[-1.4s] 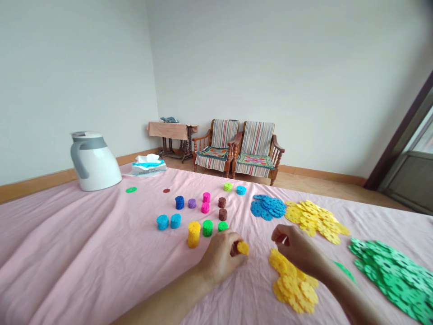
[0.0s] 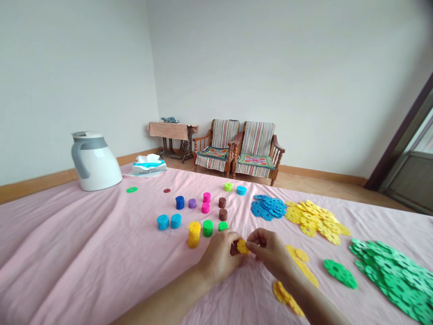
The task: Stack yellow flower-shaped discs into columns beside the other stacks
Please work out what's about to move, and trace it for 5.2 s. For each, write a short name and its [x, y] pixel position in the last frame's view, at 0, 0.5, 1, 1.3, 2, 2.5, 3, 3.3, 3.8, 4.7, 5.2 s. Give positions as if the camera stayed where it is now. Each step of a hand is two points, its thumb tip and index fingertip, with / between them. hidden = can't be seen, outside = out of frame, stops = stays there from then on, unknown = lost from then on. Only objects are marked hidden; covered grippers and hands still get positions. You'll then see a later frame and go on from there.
yellow flower disc: hidden hidden hidden hidden hidden [273, 263] [273, 264] [246, 242] [242, 244] hidden hidden
yellow flower disc: hidden hidden hidden hidden hidden hidden hidden hidden hidden [276, 254] [250, 239]
left hand: [242, 258]/[246, 253] [231, 257]/[245, 235] [230, 254]/[245, 235] [232, 256]/[244, 239] [239, 257]/[240, 260] [244, 257]/[247, 243] [244, 256]/[246, 248] stops
right hand: [248, 243]/[249, 246] [262, 255]/[254, 252] [259, 252]/[250, 251] [260, 253]/[251, 252] [259, 254]/[247, 255] [281, 244]/[275, 244] [279, 263]/[275, 260] [251, 240]/[253, 245] [245, 242]/[248, 246] [282, 254]/[280, 252] [254, 236]/[257, 239]

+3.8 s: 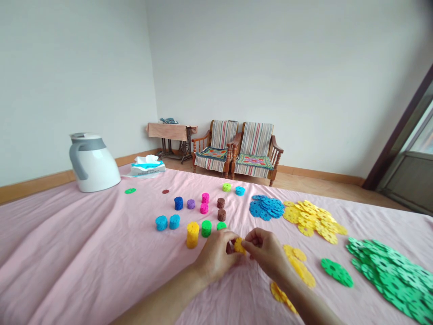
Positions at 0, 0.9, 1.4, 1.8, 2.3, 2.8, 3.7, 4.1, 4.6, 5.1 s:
yellow flower disc: hidden [274, 254] [247, 239] [241, 244] hidden hidden hidden hidden hidden hidden
yellow flower disc: hidden hidden hidden hidden hidden hidden [298, 252] [284, 242] [241, 242] [239, 243]
left hand: [241, 256]/[243, 252] [242, 257]/[244, 248] [241, 257]/[243, 249] [241, 258]/[244, 246] [223, 253]/[231, 256] [227, 252]/[234, 258] [240, 262]/[248, 239] [239, 260]/[248, 239] [239, 259]/[245, 254] [239, 256]/[246, 250]
right hand: [243, 242]/[246, 247] [279, 254]/[278, 251] [252, 236]/[254, 239] [248, 240]/[249, 243] [261, 256]/[252, 259] [258, 258]/[249, 260] [304, 255]/[300, 251] [285, 238]/[287, 241] [245, 238]/[248, 243] [245, 237]/[247, 243]

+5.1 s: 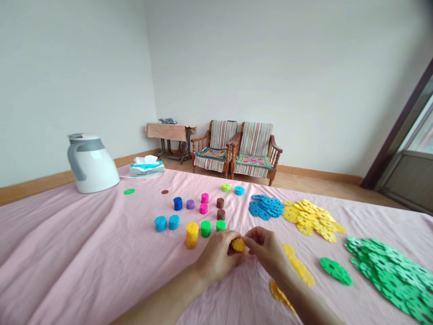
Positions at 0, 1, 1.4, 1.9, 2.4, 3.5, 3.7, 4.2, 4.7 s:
yellow flower disc: hidden [288, 248] [289, 247] [242, 238] [240, 243] hidden hidden hidden hidden
left hand: [239, 256]/[245, 250] [240, 255]/[244, 243] [240, 254]/[242, 241] [239, 252]/[243, 236] [236, 253]/[240, 236] [231, 256]/[232, 258] [234, 255]/[233, 259] [236, 255]/[235, 246] [245, 256]/[246, 236]
right hand: [244, 237]/[246, 242] [291, 249]/[290, 246] [287, 244]/[291, 246] [245, 239]/[249, 241] [252, 240]/[251, 245] [260, 256]/[249, 258] [258, 257]/[246, 253] [258, 257]/[246, 246] [280, 248]/[272, 245]

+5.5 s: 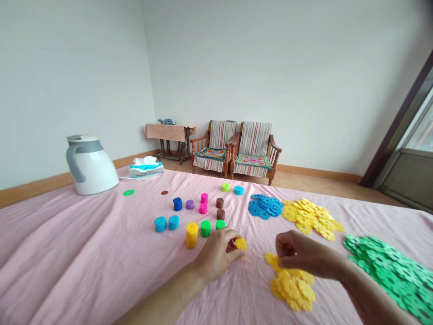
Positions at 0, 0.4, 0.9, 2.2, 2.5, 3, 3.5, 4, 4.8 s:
yellow flower disc: [271, 259] [240, 241] [241, 242] hidden hidden hidden hidden hidden hidden
left hand: [243, 254]/[246, 246] [244, 253]/[244, 251] [242, 254]/[244, 248] [244, 255]/[245, 247] [244, 254]/[245, 247] [236, 254]/[245, 248] [239, 254]/[245, 247] [243, 251]/[239, 247] [236, 256]/[233, 258]
right hand: [281, 263]/[283, 260] [244, 241]/[248, 244] [250, 236]/[252, 240] [255, 249]/[253, 257] [255, 251]/[251, 259] [241, 248]/[242, 236] [245, 248]/[244, 235] [259, 254]/[252, 260] [257, 256]/[248, 265]

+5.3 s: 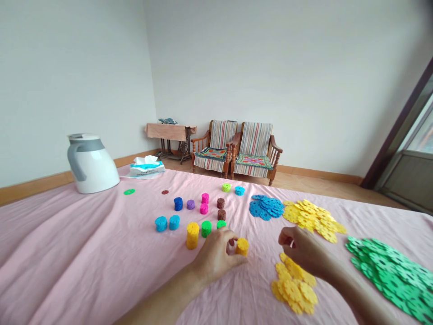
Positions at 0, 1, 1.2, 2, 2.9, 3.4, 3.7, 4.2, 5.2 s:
yellow flower disc: [286, 258] [286, 259] [260, 234] [244, 241] hidden hidden hidden hidden hidden
yellow flower disc: hidden hidden hidden hidden [285, 258] [286, 257] [257, 233] [243, 240] hidden
left hand: [247, 262]/[241, 247] [247, 252]/[249, 242] [246, 253]/[248, 241] [248, 253]/[248, 241] [246, 260]/[250, 239] [248, 258]/[249, 239] [249, 252]/[248, 242] [249, 253]/[247, 249] [248, 262]/[249, 240]
right hand: [288, 248]/[280, 248] [293, 257]/[294, 258] [263, 236]/[268, 239] [251, 241]/[250, 242] [292, 256]/[288, 251] [289, 254]/[289, 253] [259, 233]/[263, 237] [246, 237]/[251, 241] [291, 270]/[283, 266]

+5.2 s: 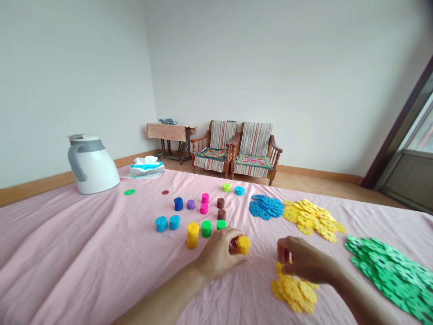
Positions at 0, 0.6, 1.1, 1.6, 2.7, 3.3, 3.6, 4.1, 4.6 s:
yellow flower disc: [281, 267] [281, 267] [255, 234] [245, 239] hidden hidden hidden hidden hidden
left hand: [248, 261]/[249, 240] [244, 258]/[247, 246] [246, 256]/[247, 245] [245, 254]/[244, 250] [243, 254]/[235, 252] [238, 259]/[236, 249] [235, 256]/[235, 255] [234, 254]/[234, 258] [236, 258]/[233, 257]
right hand: [291, 270]/[283, 266] [291, 269]/[285, 266] [258, 231]/[261, 237] [247, 236]/[250, 238] [263, 251]/[255, 254] [259, 257]/[250, 251] [252, 256]/[248, 255] [252, 255]/[247, 254] [249, 256]/[246, 255]

